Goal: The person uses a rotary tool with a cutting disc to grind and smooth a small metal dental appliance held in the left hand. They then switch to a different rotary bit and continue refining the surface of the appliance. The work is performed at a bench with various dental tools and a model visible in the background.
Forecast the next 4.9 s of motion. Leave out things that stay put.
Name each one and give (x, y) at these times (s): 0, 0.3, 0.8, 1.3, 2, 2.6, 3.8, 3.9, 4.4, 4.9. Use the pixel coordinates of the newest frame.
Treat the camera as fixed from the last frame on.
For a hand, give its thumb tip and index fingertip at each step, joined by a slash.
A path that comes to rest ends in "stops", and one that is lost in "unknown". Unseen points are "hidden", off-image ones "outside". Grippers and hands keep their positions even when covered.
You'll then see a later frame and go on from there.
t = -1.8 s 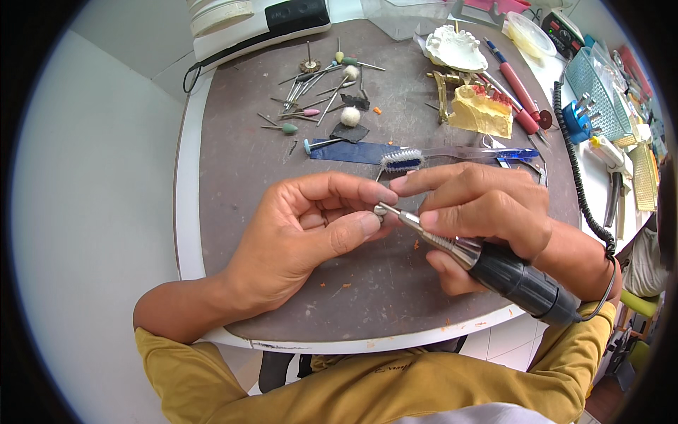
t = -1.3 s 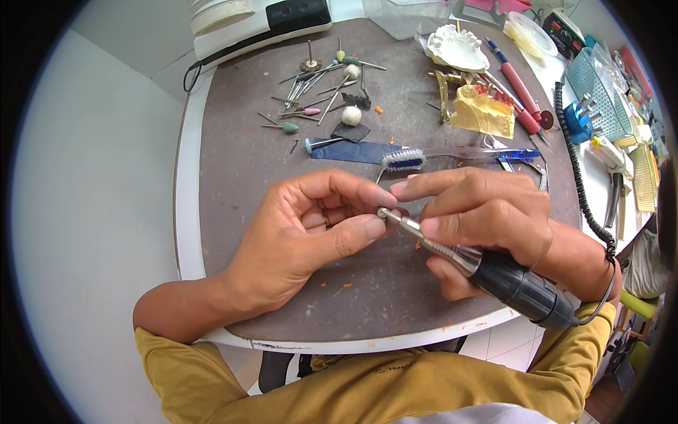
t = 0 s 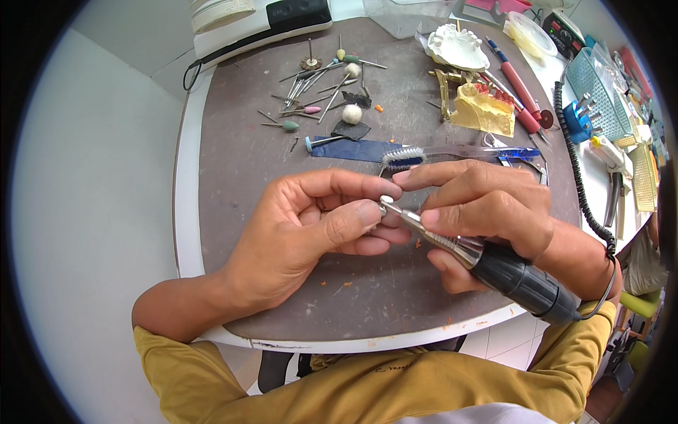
black and silver rotary handpiece: (497, 265) (495, 261) (495, 264) (494, 265) (496, 262) (497, 266) (505, 275) stops
left hand: (374, 203)/(390, 185) (374, 202)/(389, 187) (374, 204)/(389, 187) (371, 201)/(387, 185) (370, 197)/(388, 184) (369, 200)/(389, 182) (383, 225)/(394, 206) (384, 227)/(395, 207) stops
right hand: (428, 240)/(432, 210) (426, 239)/(430, 211) (428, 240)/(433, 211) (428, 238)/(433, 207) (427, 238)/(432, 210) (431, 239)/(433, 208) (426, 229)/(438, 220) stops

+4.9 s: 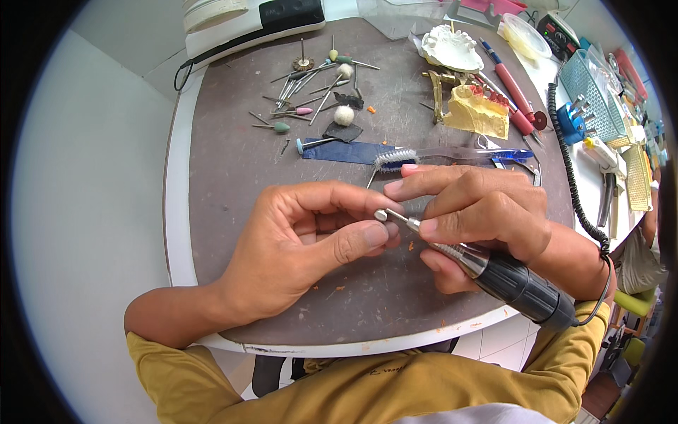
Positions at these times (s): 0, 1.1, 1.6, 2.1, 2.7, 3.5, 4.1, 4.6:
right hand: (420, 237)/(428, 224) (418, 250)/(426, 230) (420, 246)/(425, 229) (419, 249)/(425, 230) stops

